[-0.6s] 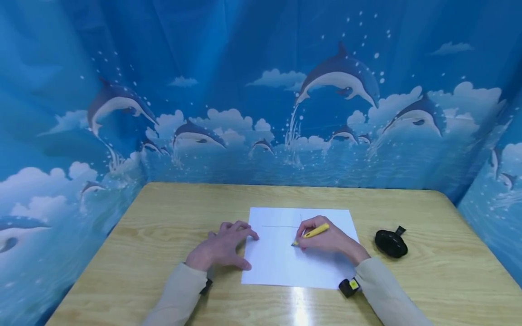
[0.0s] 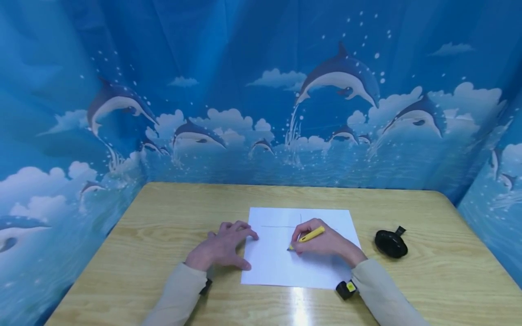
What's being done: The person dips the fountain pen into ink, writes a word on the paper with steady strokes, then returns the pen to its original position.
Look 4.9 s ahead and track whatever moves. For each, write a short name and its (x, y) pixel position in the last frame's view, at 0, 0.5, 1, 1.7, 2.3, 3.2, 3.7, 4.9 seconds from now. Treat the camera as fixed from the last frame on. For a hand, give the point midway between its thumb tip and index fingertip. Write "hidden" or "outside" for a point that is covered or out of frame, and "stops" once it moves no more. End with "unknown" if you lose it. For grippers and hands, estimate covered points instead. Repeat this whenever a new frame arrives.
yellow fountain pen: (308, 237) (305, 241) (300, 243) (293, 250) (290, 251) (321, 226) stops
right hand: (292, 247) (289, 253) (285, 256) (277, 263) (274, 264) (304, 230) stops

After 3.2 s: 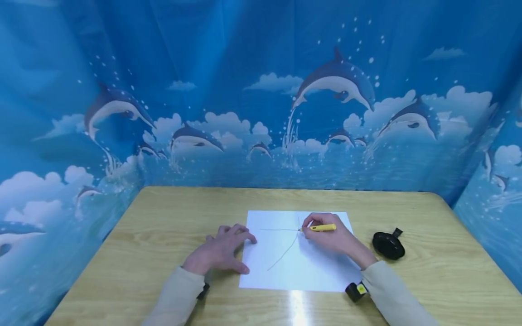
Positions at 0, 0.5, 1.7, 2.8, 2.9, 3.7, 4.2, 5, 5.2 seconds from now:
yellow fountain pen: (319, 228) (320, 227) (319, 228) (320, 229) (321, 229) (325, 235) (328, 239) (335, 244) (336, 244)
right hand: (302, 232) (303, 230) (304, 232) (306, 235) (306, 236) (309, 241) (313, 245) (317, 251) (318, 252)

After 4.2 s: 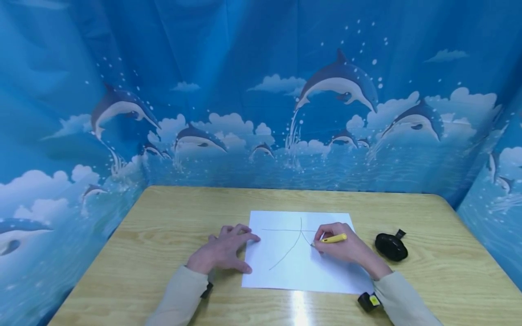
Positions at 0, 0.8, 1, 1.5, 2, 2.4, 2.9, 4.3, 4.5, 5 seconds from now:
yellow fountain pen: (330, 240) (337, 244) (338, 245) (342, 249) (346, 251) (348, 254) (350, 255) (359, 258) (359, 258) (370, 251)
right hand: (315, 246) (319, 251) (320, 253) (323, 256) (327, 259) (330, 262) (332, 263) (339, 267) (339, 267) (348, 247)

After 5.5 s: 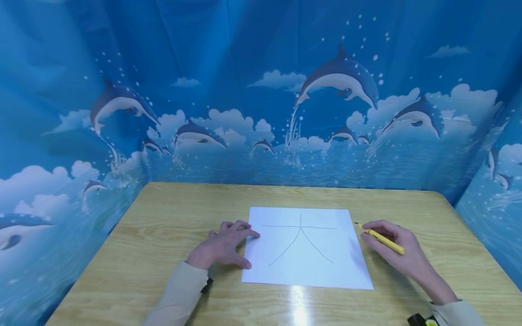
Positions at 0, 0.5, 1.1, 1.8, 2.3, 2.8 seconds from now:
yellow fountain pen: (382, 239) (395, 231) (403, 232) (412, 245) stops
right hand: (362, 231) (382, 224) (402, 232) (410, 245) (409, 245) (410, 240)

